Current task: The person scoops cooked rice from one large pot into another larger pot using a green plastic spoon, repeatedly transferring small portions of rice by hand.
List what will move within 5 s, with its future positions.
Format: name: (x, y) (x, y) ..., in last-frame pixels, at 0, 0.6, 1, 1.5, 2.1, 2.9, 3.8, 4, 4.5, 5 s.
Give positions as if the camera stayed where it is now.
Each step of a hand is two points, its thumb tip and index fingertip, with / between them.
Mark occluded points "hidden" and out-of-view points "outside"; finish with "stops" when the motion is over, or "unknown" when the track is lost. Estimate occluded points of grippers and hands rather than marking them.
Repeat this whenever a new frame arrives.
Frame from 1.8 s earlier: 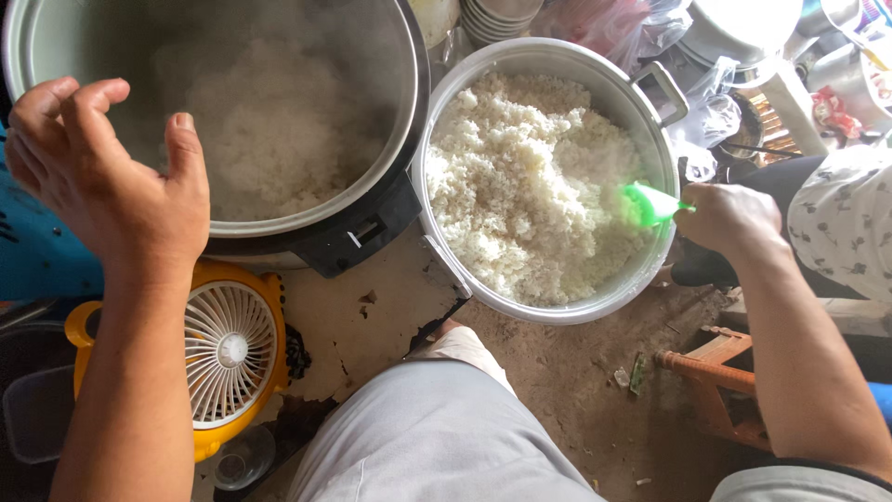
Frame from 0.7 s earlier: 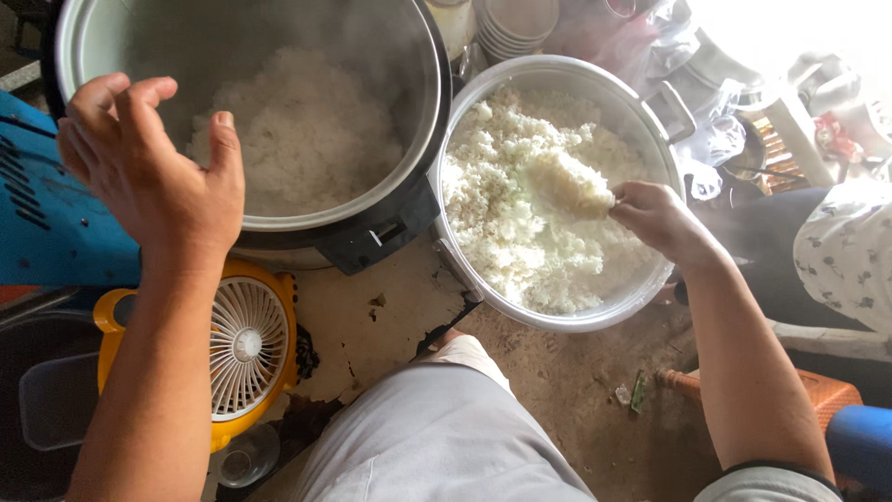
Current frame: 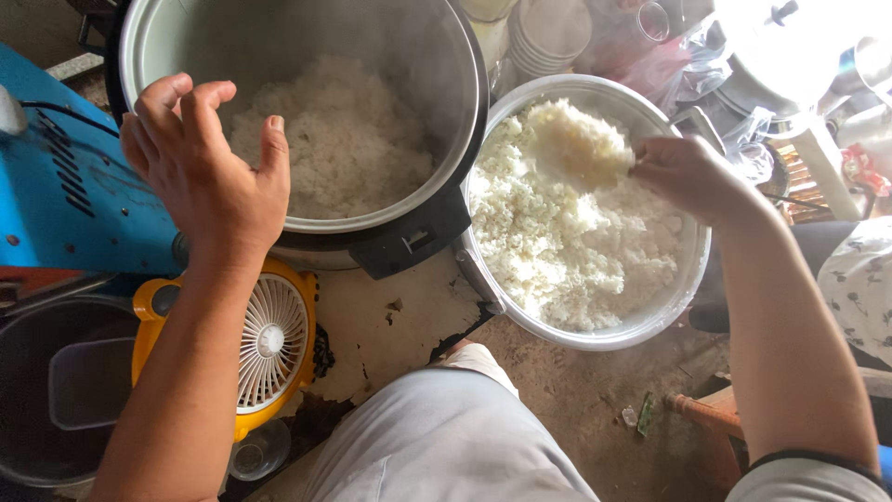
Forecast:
green plastic rice spoon: (610, 158) (436, 69) (673, 252) (609, 284) (626, 286) (624, 150) (634, 159) (634, 198) (579, 196) (576, 199)
left hand: (267, 141)/(229, 104) (266, 140)/(228, 104) (265, 145)/(238, 115) (257, 145)/(235, 115) (261, 135)/(232, 109) (219, 125)/(218, 91) (217, 129)/(220, 92) (227, 126)/(225, 92) (225, 124)/(225, 89) (218, 124)/(221, 89)
right hand: (639, 181)/(636, 184) (496, 103)/(483, 76) (695, 262)/(701, 250) (623, 294)/(617, 292) (640, 297)/(633, 291) (663, 173)/(655, 159) (675, 175)/(674, 164) (656, 211)/(659, 205) (593, 201)/(592, 195) (589, 212)/(585, 205)

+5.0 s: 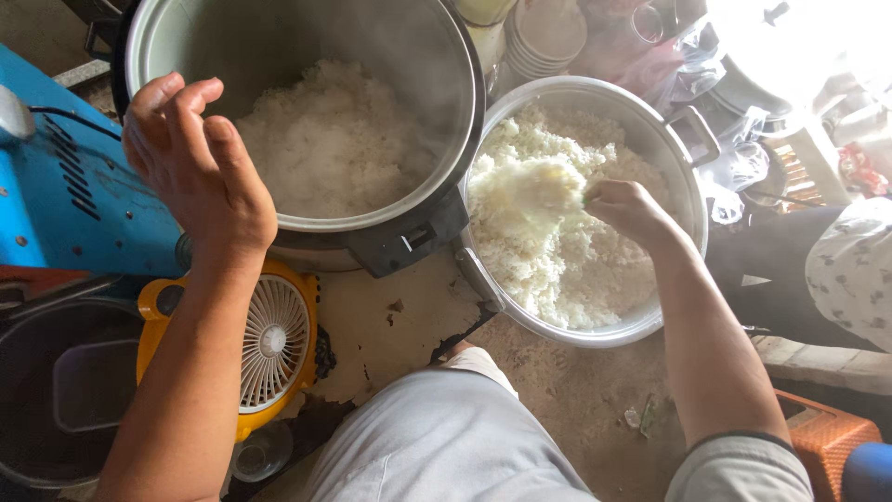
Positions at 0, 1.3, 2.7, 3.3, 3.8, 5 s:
green plastic rice spoon: (574, 197) (626, 169) (588, 238) (549, 230) (585, 242) (608, 140)
left hand: (219, 129)/(221, 95) (216, 131)/(222, 98) (222, 130)/(225, 90) (362, 123)/(341, 77) (497, 127)/(492, 101) (266, 128)/(241, 115)
right hand: (587, 209)/(584, 203) (647, 190)/(644, 193) (618, 251)/(613, 247) (551, 241)/(549, 241) (599, 254)/(595, 256) (626, 160)/(620, 160)

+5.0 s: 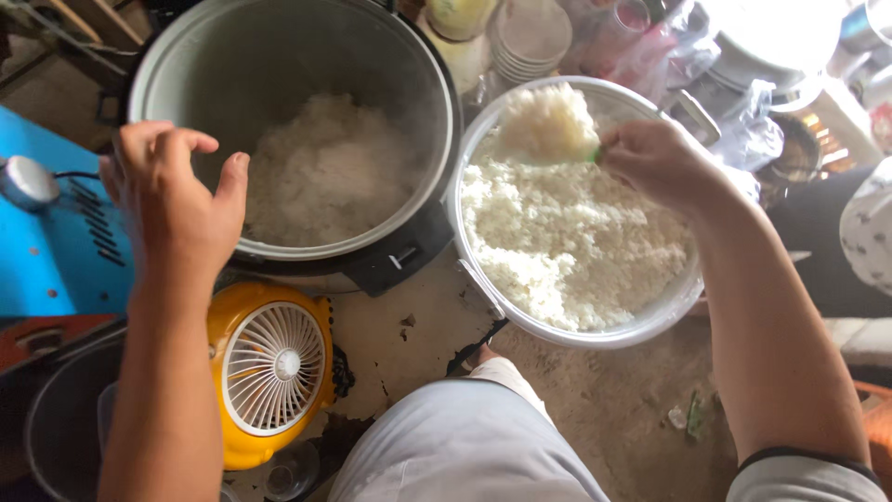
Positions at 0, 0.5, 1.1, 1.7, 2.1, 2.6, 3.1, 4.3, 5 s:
green plastic rice spoon: (580, 144) (387, 96) (577, 273) (547, 267) (580, 244) (588, 184) (364, 92) (551, 294) (586, 228)
left hand: (238, 177)/(212, 168) (209, 172)/(181, 166) (212, 170)/(197, 156) (200, 174)/(193, 162) (196, 172)/(189, 159) (196, 172)/(190, 157) (195, 173)/(190, 159) (189, 183)/(191, 163) (190, 178)/(195, 167)
right hand: (600, 162)/(596, 162) (447, 132)/(432, 100) (602, 281)/(600, 271) (552, 276)/(550, 278) (588, 251)/(591, 256) (606, 199)/(600, 199) (417, 120)/(398, 91) (559, 299)/(557, 302) (608, 236)/(605, 235)

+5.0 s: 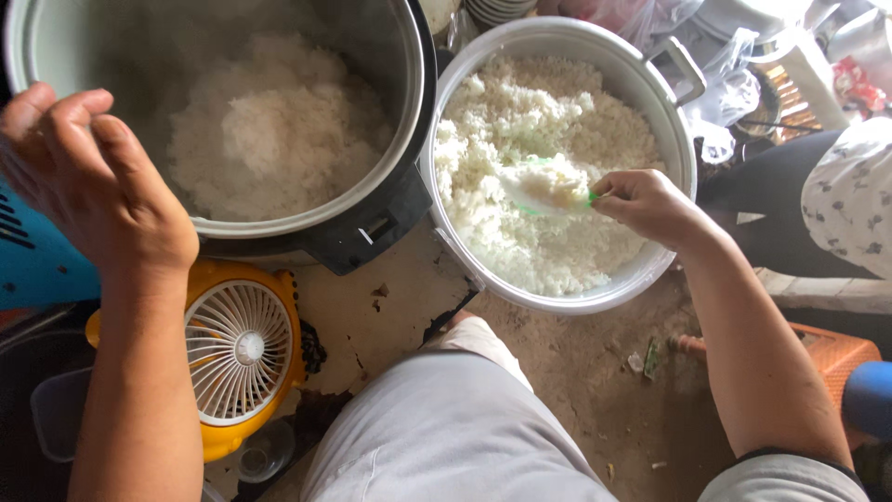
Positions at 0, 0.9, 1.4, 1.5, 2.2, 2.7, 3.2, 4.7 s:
green plastic rice spoon: (571, 195) outside (560, 90) (557, 120) (478, 157) (523, 170) (567, 85) (571, 105)
left hand: (107, 144)/(114, 128) (108, 131)/(100, 111) (100, 142)/(109, 124) (102, 139)/(110, 123) (104, 141)/(113, 127) (102, 147)/(111, 126) (106, 136)/(107, 114) (102, 149)/(102, 130)
right hand: (594, 204)/(591, 202) (378, 41)/(361, 17) (594, 90)/(595, 77) (587, 136)/(588, 118) (501, 166)/(502, 172) (542, 177)/(543, 177) (599, 100)/(595, 100) (594, 109)/(588, 102)

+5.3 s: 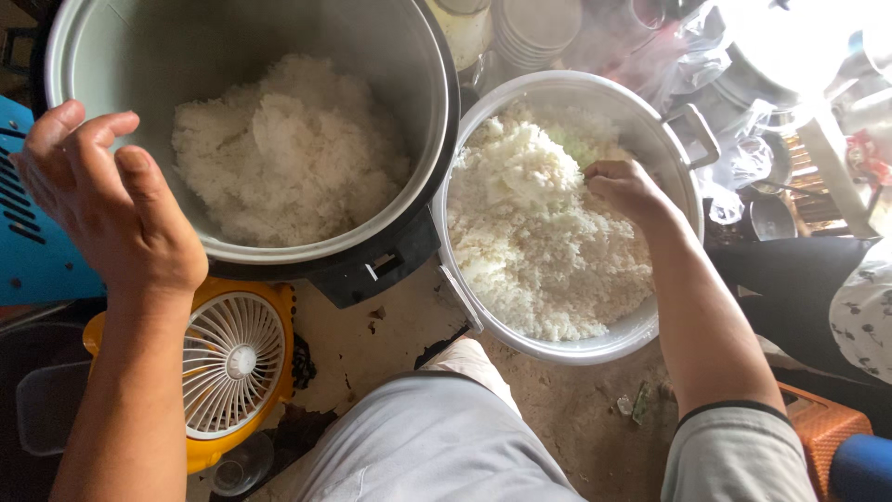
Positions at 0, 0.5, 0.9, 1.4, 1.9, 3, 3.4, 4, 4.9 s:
green plastic rice spoon: (580, 170) (604, 173) (594, 100) (327, 44) (511, 134) (647, 238) (587, 229) (614, 221) (650, 140)
left hand: (135, 167)/(137, 144) (133, 158)/(140, 134) (133, 162)/(137, 131) (125, 163)/(131, 130) (357, 169)/(314, 113) (161, 171)/(134, 137) (144, 171)/(127, 135) (134, 176)/(129, 139) (132, 161)/(115, 114)
right hand: (593, 185)/(583, 181) (629, 193)/(615, 182) (633, 104)/(619, 90) (399, 69)/(375, 30) (572, 160)/(549, 127) (669, 253)/(675, 237) (588, 241)/(586, 232) (633, 235)/(626, 231) (688, 159)/(681, 147)

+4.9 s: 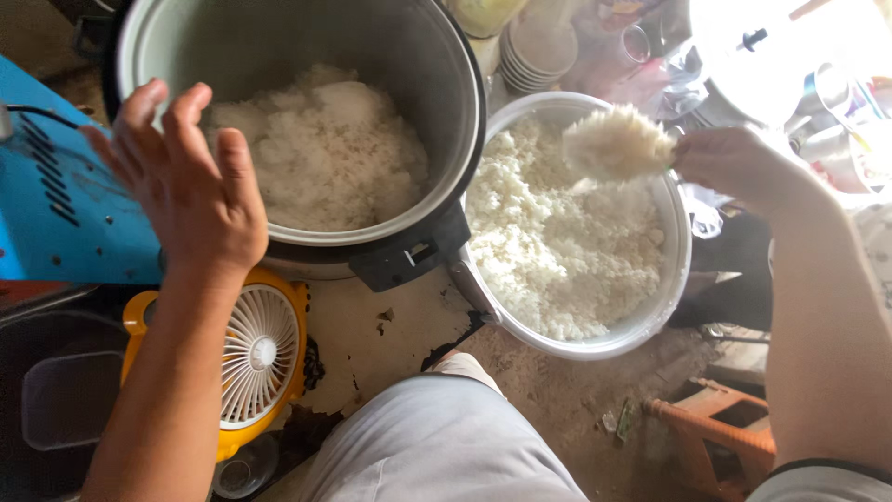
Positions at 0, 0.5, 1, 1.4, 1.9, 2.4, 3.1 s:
green plastic rice spoon: (647, 153) (378, 1) (672, 142) (654, 226) (648, 275) (636, 295) (605, 211)
left hand: (224, 138)/(203, 101) (233, 136)/(203, 96) (224, 143)/(203, 109) (207, 162)/(223, 144) (218, 166)/(237, 137) unknown
right hand: (680, 169)/(672, 160) (443, 37)/outside (715, 171)/(712, 147) (686, 232)/(680, 225) (671, 278)/(653, 266) (651, 303)/(647, 300) (629, 225)/(615, 219)

